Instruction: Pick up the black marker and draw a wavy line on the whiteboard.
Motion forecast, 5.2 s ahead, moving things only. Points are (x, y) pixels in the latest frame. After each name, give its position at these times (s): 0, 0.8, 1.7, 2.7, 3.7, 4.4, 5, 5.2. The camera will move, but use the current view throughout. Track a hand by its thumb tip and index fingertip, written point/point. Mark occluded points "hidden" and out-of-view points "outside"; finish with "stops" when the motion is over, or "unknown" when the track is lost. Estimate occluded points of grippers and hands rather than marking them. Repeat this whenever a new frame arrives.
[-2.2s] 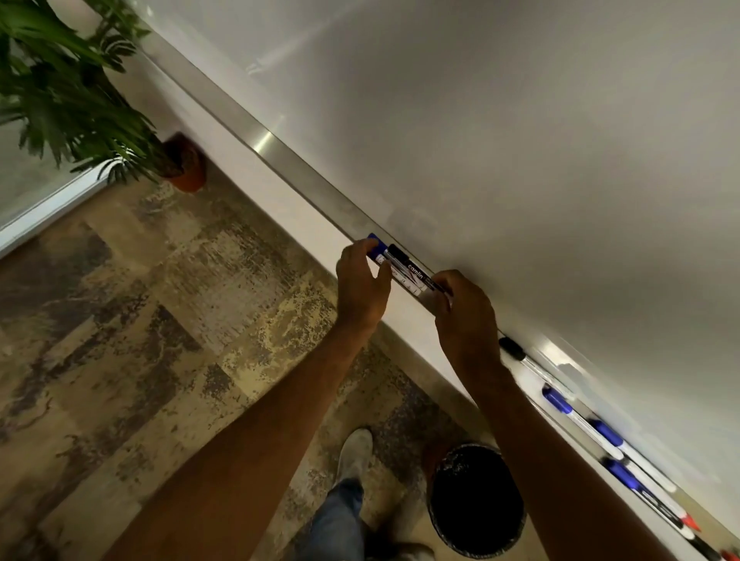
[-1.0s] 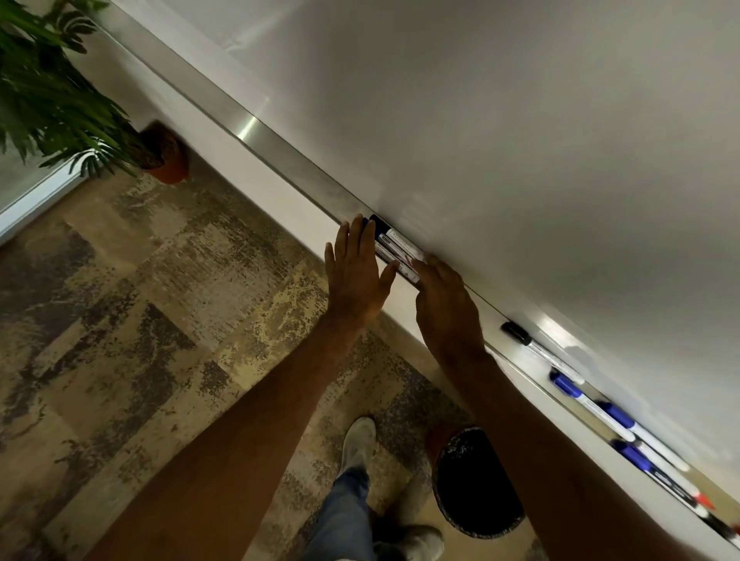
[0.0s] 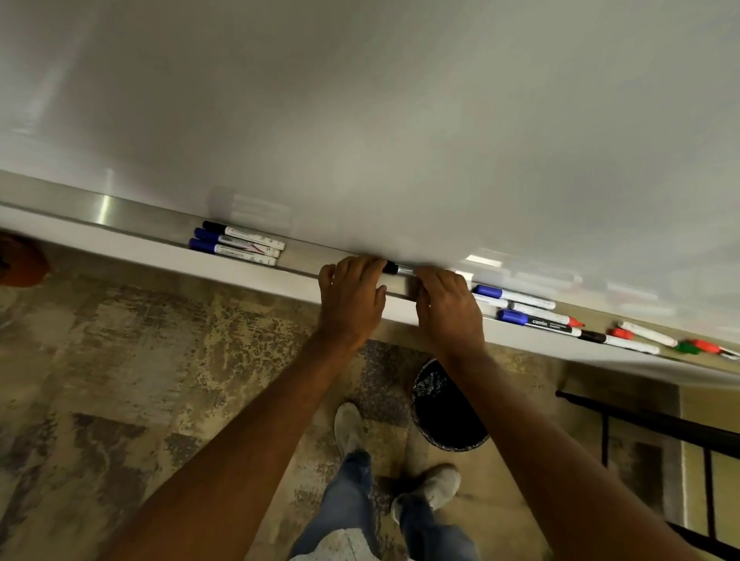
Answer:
black marker with white barrel: (414, 272) (411, 279) (727, 365) hidden hidden hidden hidden hidden
black marker cap: (390, 267) (391, 275) (711, 325) hidden hidden hidden hidden hidden
left hand: (380, 290)/(378, 261) (384, 282)/(384, 266) outside unknown
right hand: (430, 290)/(424, 274) (426, 289)/(426, 276) outside unknown

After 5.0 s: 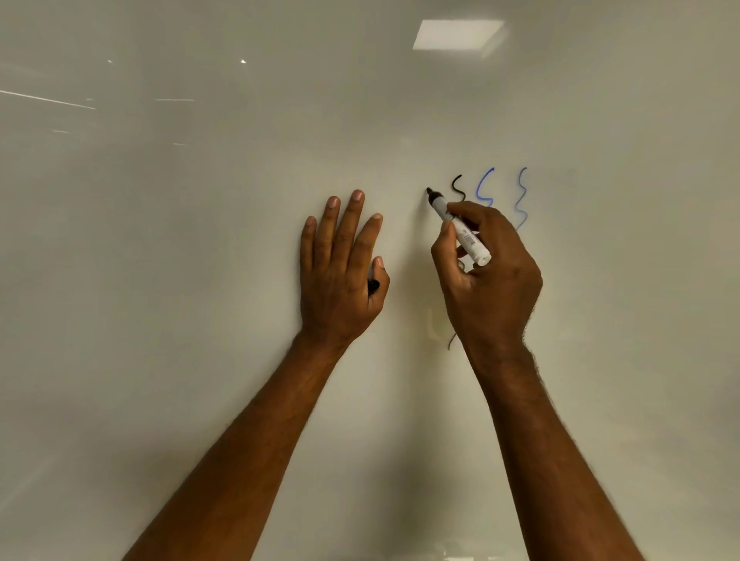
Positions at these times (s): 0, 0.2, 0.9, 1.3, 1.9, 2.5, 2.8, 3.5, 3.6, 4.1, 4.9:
black marker with white barrel: (459, 228) (463, 245) (450, 347) (463, 380) (484, 491) outside outside outside outside outside outside
black marker cap: (372, 286) (374, 286) (373, 288) (378, 317) (381, 479) outside outside outside outside outside outside
left hand: (373, 255)/(368, 213) (373, 256)/(368, 214) (372, 259)/(369, 216) (380, 292)/(370, 252) (408, 471)/(410, 468) outside outside outside outside outside outside
right hand: (456, 220)/(457, 208) (458, 237)/(459, 225) (456, 347)/(455, 336) (472, 391)/(470, 382) (507, 521)/(503, 511) outside outside outside outside outside outside

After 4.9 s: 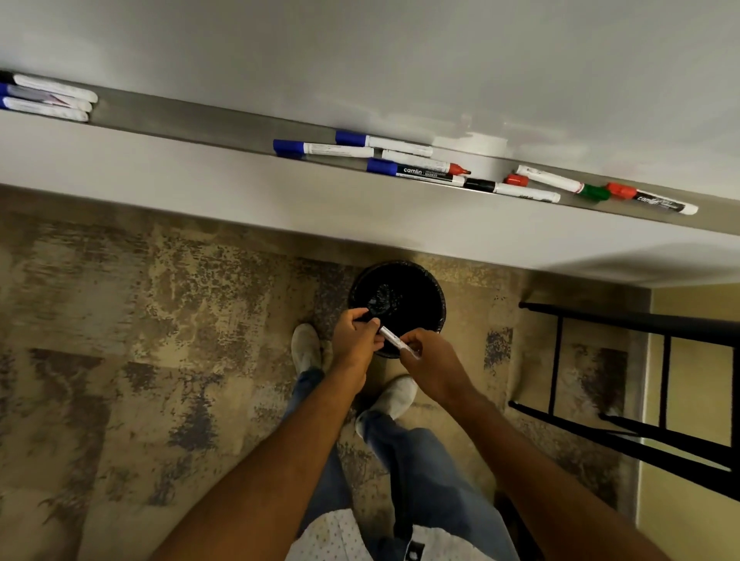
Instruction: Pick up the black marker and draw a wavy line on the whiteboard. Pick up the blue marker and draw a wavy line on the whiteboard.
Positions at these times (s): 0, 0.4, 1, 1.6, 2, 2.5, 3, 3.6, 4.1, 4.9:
black marker with white barrel: (392, 337) (408, 325) (378, 312) stops
black marker cap: (371, 322) (394, 308) hidden hidden hidden hidden hidden hidden hidden hidden
blue Camlin marker: (324, 149) (324, 149) (324, 149) (324, 149) (324, 149) (315, 151) (294, 119) (321, 153) hidden hidden
blue marker cap: (289, 147) (289, 147) (289, 147) (289, 147) (289, 147) (296, 149) (273, 113) (307, 113) hidden hidden
left hand: (374, 320)/(366, 312) (370, 320)/(365, 306) (365, 315)/(362, 296) (306, 240)/(300, 213) (259, 168)/(246, 130) (253, 173)/(246, 136) (252, 122)/(252, 110) (313, 77)/(361, 109) (531, 56)/(576, 158) (521, 89)/(564, 177)
right hand: (405, 349)/(401, 347) (415, 335)/(413, 339) (408, 320)/(410, 316) (360, 227)/(360, 219) (312, 143)/(313, 125) (327, 161)/(326, 147) (303, 135)/(300, 117) (320, 162)/(313, 152) (509, 149)/(446, 115) (549, 184)/(437, 157)

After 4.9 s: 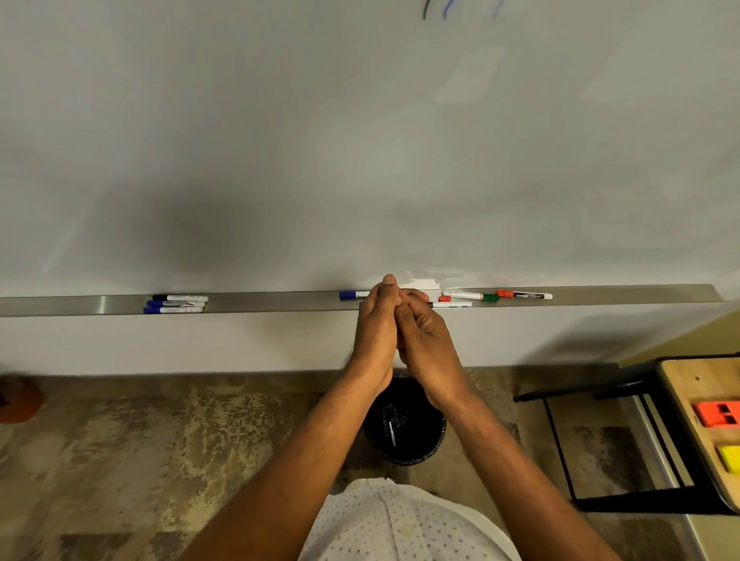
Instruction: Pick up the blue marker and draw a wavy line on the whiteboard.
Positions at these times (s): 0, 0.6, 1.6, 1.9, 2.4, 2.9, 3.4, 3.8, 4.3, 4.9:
blue Camlin marker: hidden (393, 302) outside outside outside outside outside (431, 61) (443, 125) (403, 274)
blue marker cap: hidden hidden outside outside outside outside outside outside outside (331, 258)
left hand: (389, 281)/(415, 296) (364, 254)/(388, 273) outside outside outside outside outside outside outside (330, 242)/(342, 255)
right hand: (397, 299)/(374, 298) (399, 295)/(389, 303) outside outside outside outside outside (419, 60)/(417, 34) (435, 127)/(441, 118) (402, 277)/(402, 267)

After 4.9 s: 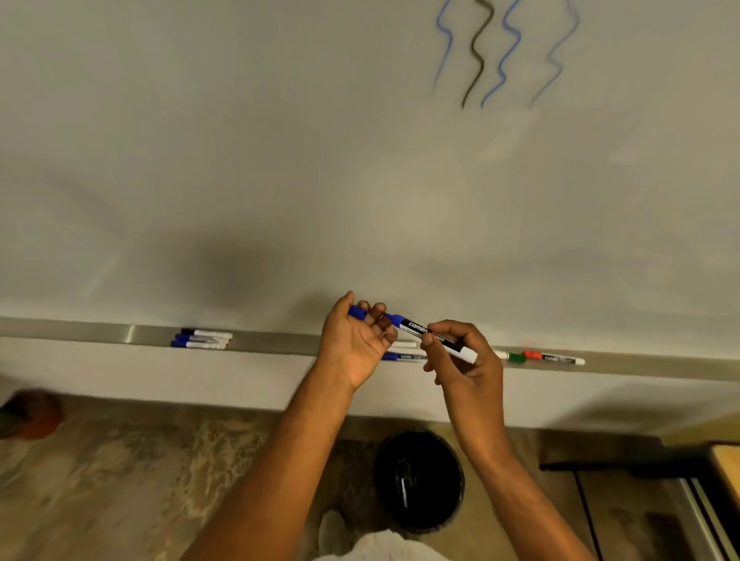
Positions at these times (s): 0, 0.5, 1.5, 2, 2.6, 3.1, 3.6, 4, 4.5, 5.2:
blue Camlin marker: (430, 338) (428, 358) (345, 354) (273, 349) (222, 354) (198, 332) (200, 332) stops
blue marker cap: (357, 312) (382, 334) (322, 339) (255, 338) (199, 350) (178, 331) (184, 330) stops
left hand: (357, 296)/(369, 310) (383, 316)/(395, 330) (311, 328)/(313, 335) (248, 336)/(247, 338) (198, 345)/(193, 348) (185, 341)/(169, 331) (201, 345)/(179, 332) (199, 342)/(180, 331) (246, 347)/(231, 329) (371, 371)/(365, 350)
right hand: (428, 341)/(429, 330) (432, 362)/(428, 348) (348, 364)/(342, 355) (276, 353)/(271, 349) (233, 360)/(229, 352) (219, 339)/(217, 331) (225, 344)/(214, 334) (225, 344)/(218, 334) (276, 347)/(276, 340) (403, 372)/(405, 357)

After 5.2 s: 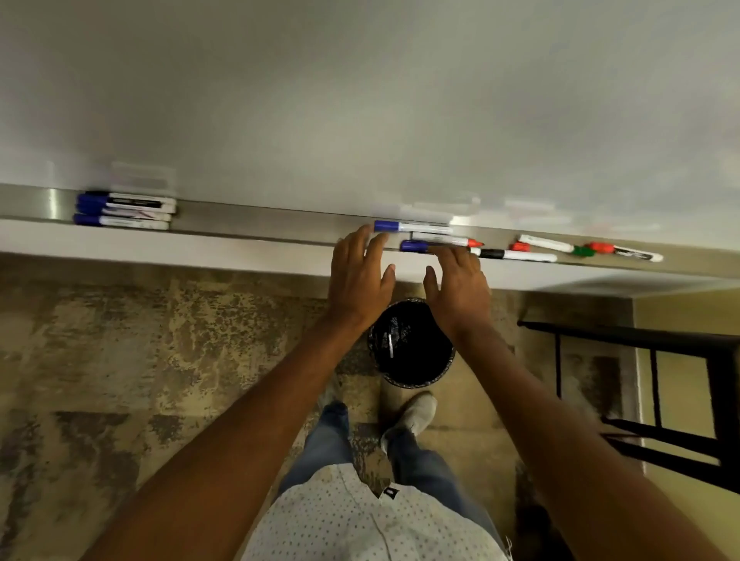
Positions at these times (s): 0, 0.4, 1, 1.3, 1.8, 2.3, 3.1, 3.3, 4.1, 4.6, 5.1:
blue Camlin marker: (430, 248) (430, 248) (439, 250) (452, 266) (511, 290) (549, 284) (672, 264) outside hidden hidden hidden
blue marker cap: (413, 246) (413, 246) (415, 248) (427, 255) (503, 273) (525, 238) (617, 91) outside hidden hidden hidden
left hand: (392, 270)/(383, 240) (418, 265)/(415, 243) (410, 254)/(417, 242) (430, 251)/(430, 243) (522, 273)/(518, 276) (612, 225)/(623, 283) (710, 34)/(689, 147) outside unknown
right hand: (436, 273)/(440, 251) (472, 266)/(471, 245) (470, 263)/(464, 248) (479, 283)/(473, 267) (522, 295)/(505, 302) (610, 273)/(582, 315) (695, 235)/(673, 265) outside unknown

